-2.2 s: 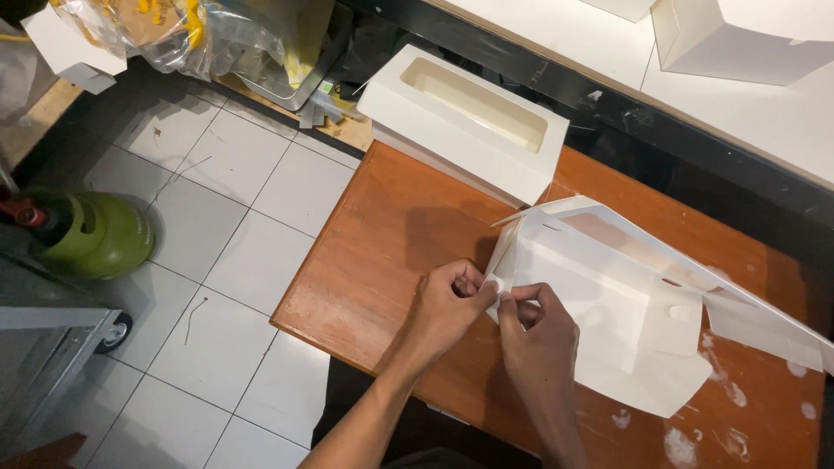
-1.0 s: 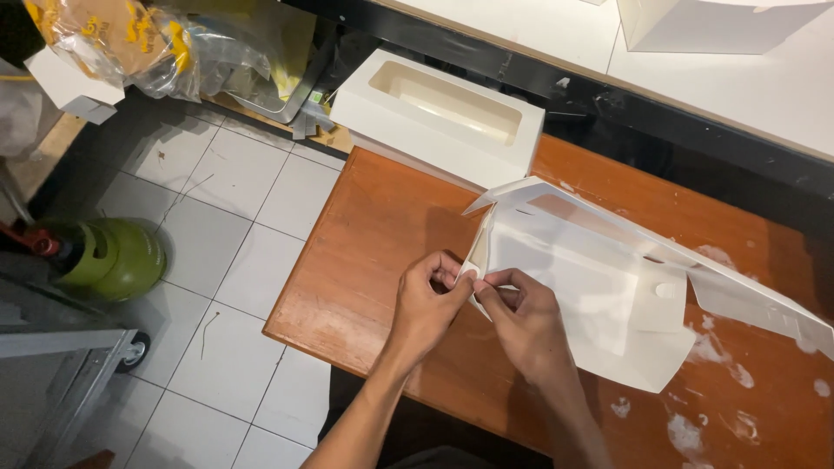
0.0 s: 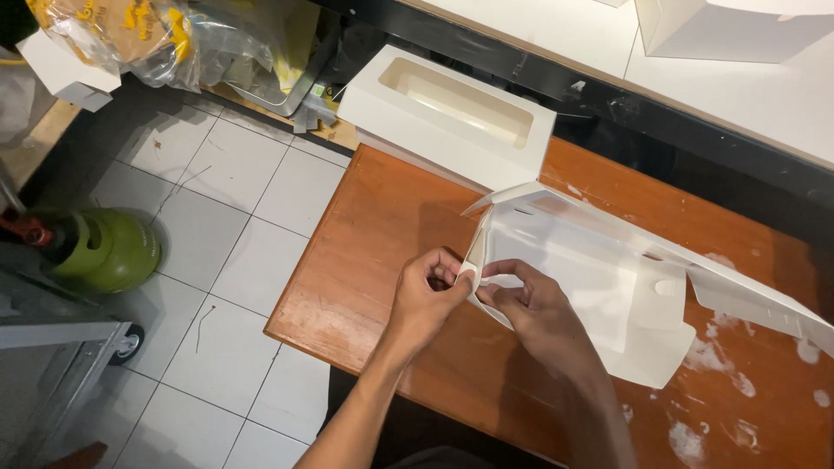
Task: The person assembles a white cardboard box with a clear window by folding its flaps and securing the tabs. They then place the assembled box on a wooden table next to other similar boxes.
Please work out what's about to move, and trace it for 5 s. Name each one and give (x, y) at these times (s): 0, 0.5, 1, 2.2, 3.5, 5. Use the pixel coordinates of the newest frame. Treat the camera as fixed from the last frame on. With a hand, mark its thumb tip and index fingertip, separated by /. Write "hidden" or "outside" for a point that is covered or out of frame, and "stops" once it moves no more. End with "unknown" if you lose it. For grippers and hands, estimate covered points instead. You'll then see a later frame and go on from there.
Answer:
white cardboard box with clear window: (589, 274) (593, 276) (593, 273) (570, 268) (587, 281) (587, 275)
left hand: (473, 283)/(466, 281) (473, 280)/(464, 277) (474, 276)/(468, 278) (453, 273)/(443, 278) (474, 282)/(464, 247) (469, 278)/(465, 279)
right hand: (495, 289)/(482, 277) (484, 289)/(481, 272) (489, 278)/(485, 284) (473, 276)/(470, 269) (483, 283)/(471, 286) (483, 290)/(465, 285)

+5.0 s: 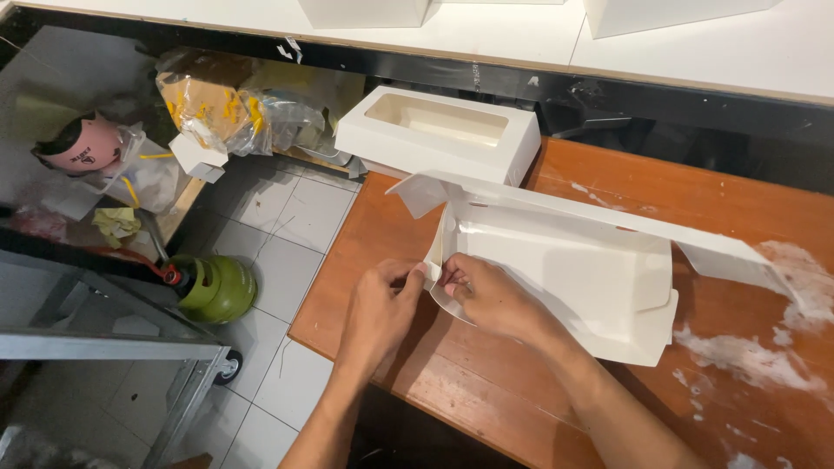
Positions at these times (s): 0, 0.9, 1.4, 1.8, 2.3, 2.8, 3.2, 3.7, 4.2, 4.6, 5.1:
white cardboard box with clear window: (560, 264) (561, 268) (558, 271) (559, 271) (561, 274) (560, 274) (560, 268) (558, 270) (560, 273) (554, 260) (535, 262)
left hand: (427, 271)/(432, 275) (433, 276)/(434, 280) (433, 278)/(425, 278) (430, 279)/(426, 279) (427, 290)/(424, 284) (437, 275)/(429, 276) (432, 273)/(430, 280) (434, 289)/(433, 278) (440, 282)/(435, 279) (430, 277)/(428, 271) (550, 317)/(539, 310)
right hand: (453, 287)/(442, 285) (449, 274)/(438, 288) (450, 276)/(439, 284) (446, 275)/(442, 283) (449, 278)/(441, 285) (459, 275)/(446, 287) (455, 278)/(446, 287) (457, 279)/(447, 289) (457, 274)/(452, 289) (489, 286)/(483, 278) (724, 346)/(713, 347)

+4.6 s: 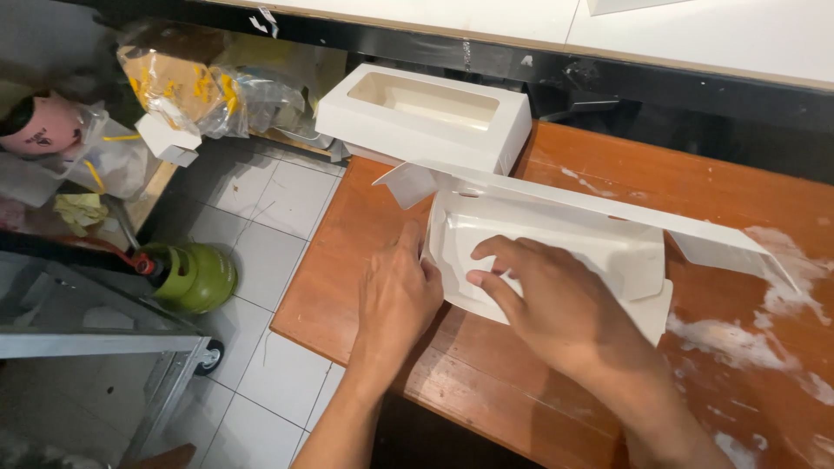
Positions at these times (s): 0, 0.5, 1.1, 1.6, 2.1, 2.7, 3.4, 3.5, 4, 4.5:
white cardboard box with clear window: (550, 248) (533, 251) (530, 236) (533, 250) (540, 251) (546, 250) (545, 251) (546, 250) (544, 253) (553, 250)
left hand: (422, 266)/(420, 260) (549, 308)/(536, 300) (629, 319)/(624, 308) (624, 310)/(618, 298) (628, 319)/(620, 319) (633, 323)/(613, 323) (632, 317)/(626, 319) (630, 318)/(624, 316) (633, 317)/(630, 304) (643, 317)/(640, 312)
right hand: (485, 276)/(478, 267) (718, 333)/(706, 333) (641, 314)/(634, 304) (653, 307)/(648, 279) (634, 307)/(648, 308) (638, 298)/(652, 309) (636, 298)/(648, 302) (637, 298)/(650, 303) (637, 295)/(650, 295) (648, 295)/(659, 306)

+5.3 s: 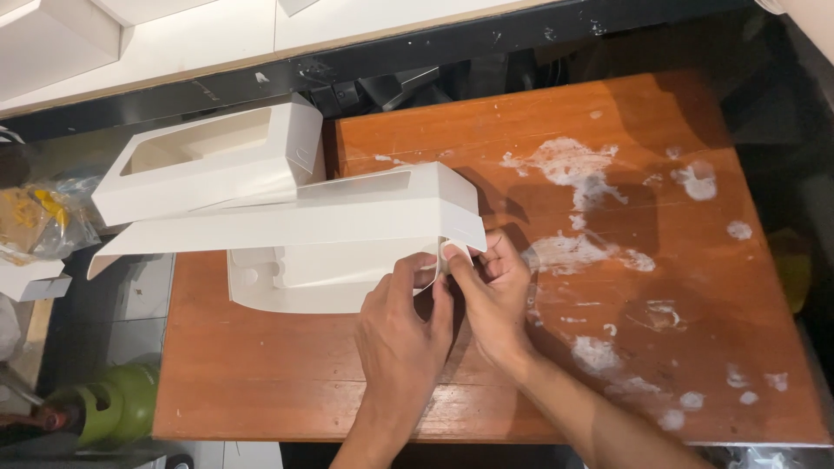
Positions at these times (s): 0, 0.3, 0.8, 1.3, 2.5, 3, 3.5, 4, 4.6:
left hand: (439, 280)/(431, 266) (438, 271)/(431, 252) (438, 275)/(433, 262) (437, 268)/(434, 258) (437, 267)/(433, 241) (436, 259)/(431, 237) (431, 265)/(431, 246) (419, 280)/(416, 266) (421, 279)/(410, 283)
right hand: (450, 249)/(461, 253) (448, 248)/(463, 253) (447, 248)/(461, 256) (443, 246)/(459, 240) (449, 245)/(467, 222) (446, 241)/(442, 234) (444, 246)/(441, 248) (438, 253)/(441, 250) (434, 257)/(448, 276)

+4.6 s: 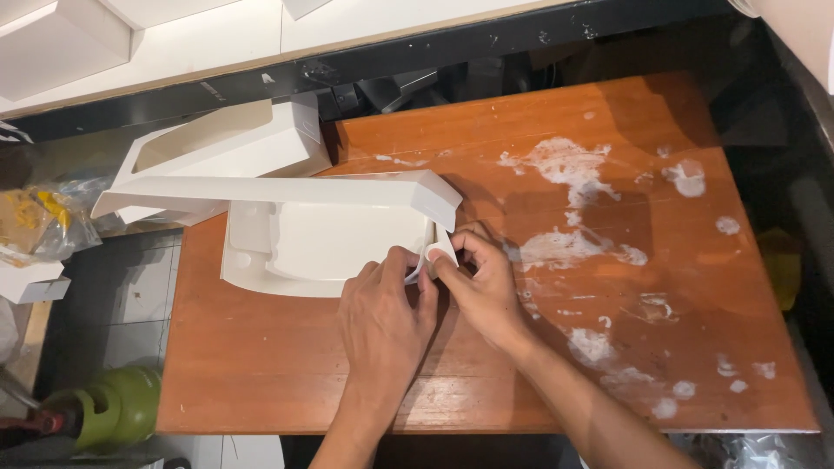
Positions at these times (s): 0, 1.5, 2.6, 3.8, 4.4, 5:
white cardboard box with clear window: (328, 234) (343, 232) (332, 231) (321, 228) (320, 263) (335, 257)
left hand: (422, 271)/(411, 275) (435, 272)/(435, 272) (431, 265)/(430, 242) (406, 255)/(416, 258) (402, 257)/(408, 263) (258, 303)/(255, 336)
right hand: (435, 251)/(448, 269) (447, 249)/(450, 245) (443, 245)/(448, 252) (431, 256)/(454, 228) (429, 254)/(436, 249) (428, 281)/(450, 296)

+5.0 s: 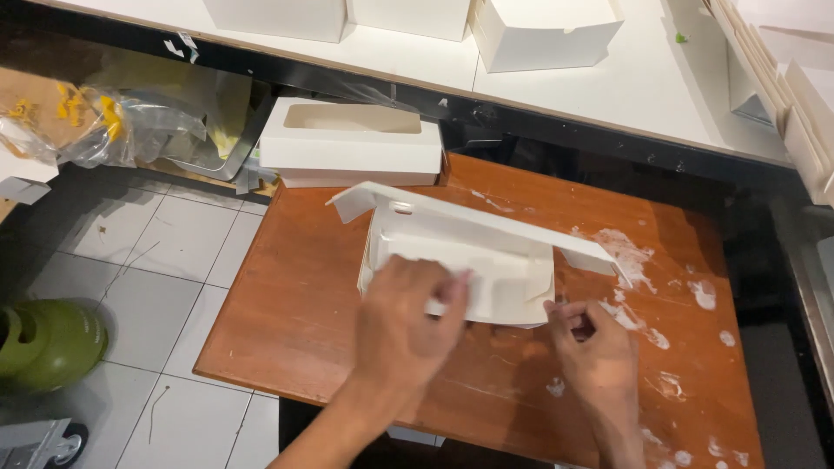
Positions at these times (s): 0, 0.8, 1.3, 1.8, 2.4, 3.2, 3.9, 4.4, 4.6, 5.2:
white cardboard box with clear window: (463, 261) (468, 281) (465, 279) (467, 276) (474, 277) (469, 250) (469, 248) (474, 251) (477, 253) (483, 257)
left hand: (456, 275)/(441, 301) (357, 273)/(386, 253) (410, 331)/(402, 248) (401, 276)/(385, 239) (409, 234)/(398, 235) (367, 191)/(396, 160) (372, 195)/(386, 151) (374, 212)/(401, 172) (370, 219)/(400, 181) (380, 243)/(396, 193)
right hand: (550, 304)/(558, 322) (563, 333)/(559, 286) (538, 338)/(545, 286) (527, 317)/(549, 275) (545, 271)/(559, 259) (608, 240)/(600, 216) (606, 202)/(596, 196) (627, 183)/(622, 223) (631, 181)/(621, 202) (597, 251)/(624, 221)

